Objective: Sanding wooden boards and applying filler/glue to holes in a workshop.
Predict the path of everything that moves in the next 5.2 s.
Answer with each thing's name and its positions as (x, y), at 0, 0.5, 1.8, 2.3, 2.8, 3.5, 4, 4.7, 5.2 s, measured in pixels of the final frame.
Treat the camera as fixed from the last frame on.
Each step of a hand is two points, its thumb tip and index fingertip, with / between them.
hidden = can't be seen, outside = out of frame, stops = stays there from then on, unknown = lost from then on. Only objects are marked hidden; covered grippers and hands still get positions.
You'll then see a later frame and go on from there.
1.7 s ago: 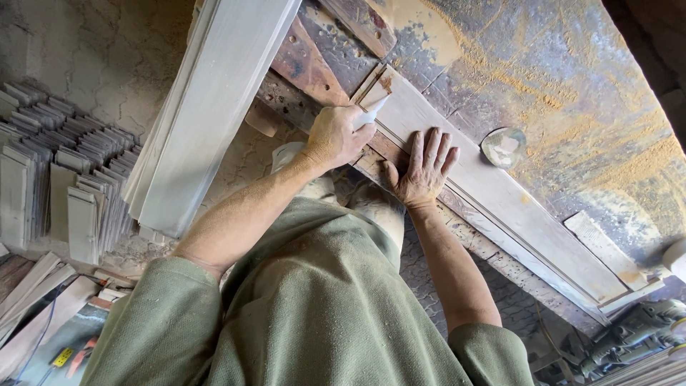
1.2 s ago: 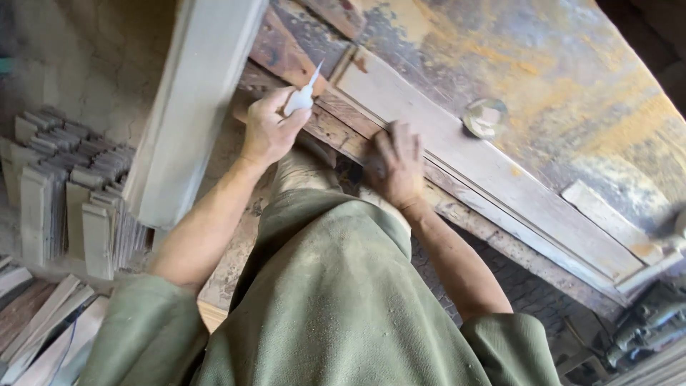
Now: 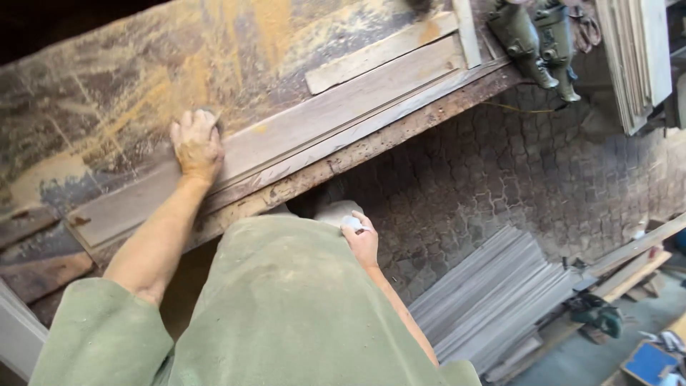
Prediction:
small white glue bottle: (353, 224) (432, 200) (561, 45) (576, 43) stops
olive-green electric disc sander: (522, 41) (522, 41) (522, 41) (491, 51) (471, 127) (430, 147) (446, 110) (464, 94) (478, 86)
round sandpaper disc: (206, 120) (388, 153) outside (491, 10) (522, 67) hidden hidden hidden hidden
left hand: (217, 127)/(219, 118) (380, 158)/(371, 162) outside (468, 188)/(454, 184) (487, 196)/(470, 190) (464, 198)/(422, 199) (443, 134)/(432, 138) (457, 118)/(442, 127) (471, 107)/(459, 118)
right hand: (341, 228)/(353, 212) (418, 203)/(426, 194) (552, 60)/(567, 46) (474, 68)/(488, 42) (495, 133)/(455, 129) (435, 164)/(419, 151) (436, 132)/(423, 121) (456, 107)/(445, 101) (467, 101)/(457, 96)

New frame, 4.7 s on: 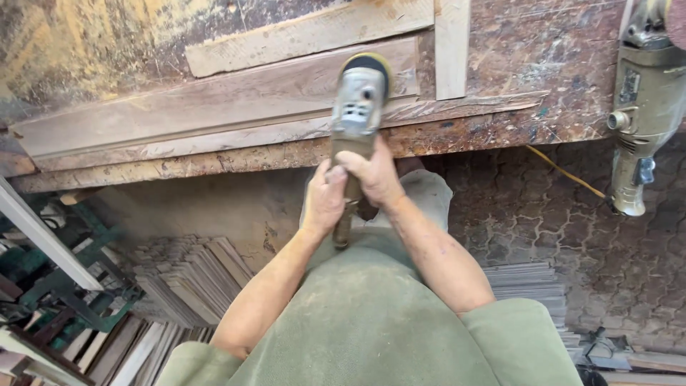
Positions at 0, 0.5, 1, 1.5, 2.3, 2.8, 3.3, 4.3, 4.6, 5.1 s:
olive-green electric disc sander: (355, 139) (381, 131) (375, 139) (317, 150) (309, 159) (289, 136) (352, 124) (154, 169) (326, 124) (157, 153)
left hand: (347, 168)/(344, 162) (367, 161)/(366, 160) (363, 168)/(360, 173) (315, 175)/(320, 172) (310, 183)/(312, 175) (295, 160)/(303, 155) (366, 144)/(367, 143) (180, 179)/(205, 171) (348, 134)/(354, 131) (179, 166)/(214, 159)
right hand: (333, 158)/(343, 132) (360, 150)/(369, 127) (359, 157)/(365, 137) (307, 166)/(317, 143) (299, 172)/(309, 152) (280, 144)/(288, 126) (393, 117)/(377, 111) (172, 166)/(179, 152) (365, 98)/(346, 116) (196, 137)/(201, 129)

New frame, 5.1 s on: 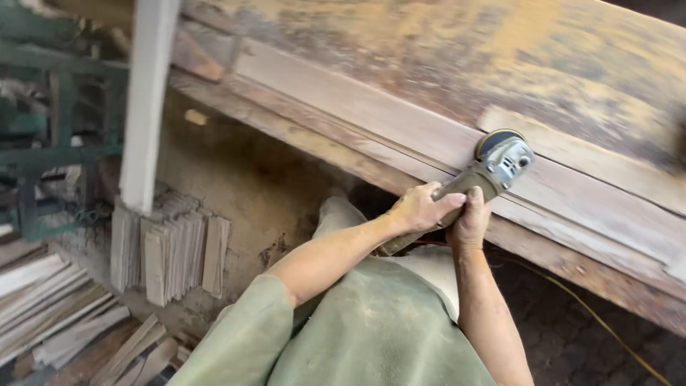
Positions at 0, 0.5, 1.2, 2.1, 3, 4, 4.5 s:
olive-green electric disc sander: (472, 184) (207, 84) (225, 83) (627, 254) (203, 95) (589, 268) (215, 101)
left hand: (468, 201)/(448, 201) (220, 110)/(239, 120) (221, 109)/(245, 123) (646, 272)/(605, 264) (206, 120)/(227, 132) (594, 282)/(563, 263) (224, 130)/(241, 142)
right hand: (473, 186)/(467, 178) (214, 96)/(222, 87) (222, 99)/(236, 98) (662, 268)/(637, 242) (203, 113)/(227, 108) (615, 280)/(594, 248) (225, 116)/(229, 110)

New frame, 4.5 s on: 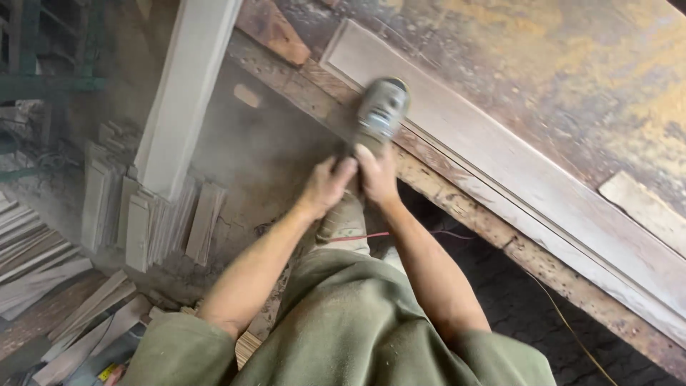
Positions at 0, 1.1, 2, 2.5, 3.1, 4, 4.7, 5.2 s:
long wooden board with filler patches: (525, 177) (525, 177) (525, 177) (525, 177) (495, 159) (481, 220) (305, 94) (211, 14)
olive-green electric disc sander: (371, 139) (592, 322) (624, 385) outside outside stops
left hand: (356, 162)/(354, 168) (630, 349)/(592, 341) outside/(544, 371) (365, 284)/(351, 259) (490, 205)/(492, 186) (497, 215)/(480, 196) (267, 180)/(254, 162) (210, 39)/(184, 19)
right hand: (358, 146)/(359, 137) (606, 328)/(594, 325) outside/(627, 382) outside (570, 342)/(613, 347) (519, 279)/(519, 260) (350, 216)/(379, 185) (395, 262)/(406, 251)

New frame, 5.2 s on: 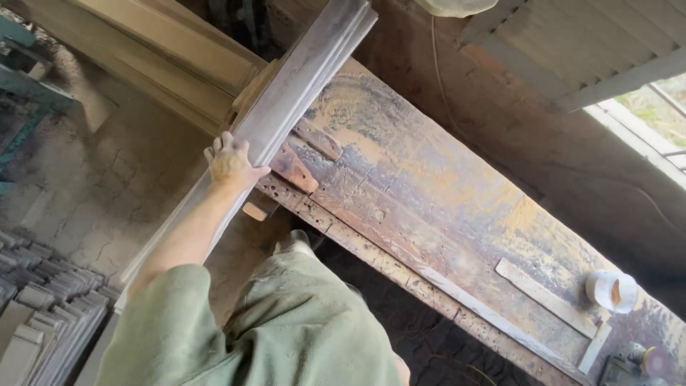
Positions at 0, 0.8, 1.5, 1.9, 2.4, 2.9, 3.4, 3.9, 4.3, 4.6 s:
long pale wooden board with a knot: outside outside outside outside outside outside outside outside (514, 359) (509, 320)
left hand: (267, 169)/(246, 151) (353, 132)/(335, 112) (476, 324)/(486, 295) (462, 304)/(476, 280) (475, 345)/(470, 325) outside/(406, 385) outside/(409, 378) outside outside (379, 377)/(362, 377)
right hand: (382, 357)/(388, 345) (375, 347)/(370, 349) outside outside outside outside outside outside (495, 369)/(515, 353) (499, 342)/(509, 330)

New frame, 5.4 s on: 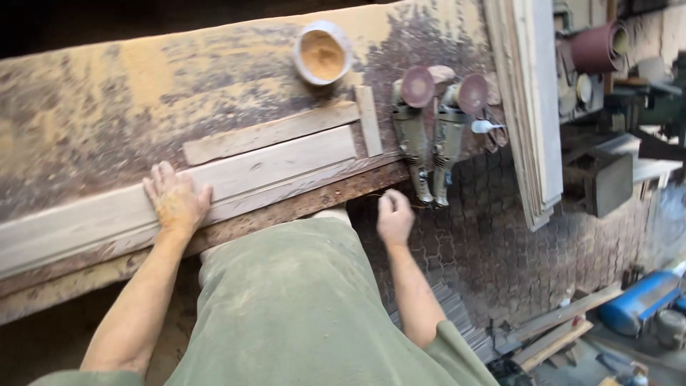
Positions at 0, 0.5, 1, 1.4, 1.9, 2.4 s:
small white glue bottle: (483, 127) (477, 128) (339, 173) (236, 226) (228, 218) (221, 211)
long pale wooden board with a knot: (161, 204) (180, 202) stops
left hand: (209, 188)/(188, 180) (271, 182)/(249, 173) (341, 190)/(335, 179) (254, 228)/(232, 223) (239, 216)/(240, 228) (233, 211)/(236, 221)
right hand: (382, 200)/(386, 193) (464, 130)/(479, 124) (335, 186)/(332, 173) (279, 80)/(276, 81) (274, 67)/(273, 67) (283, 73)/(285, 76)

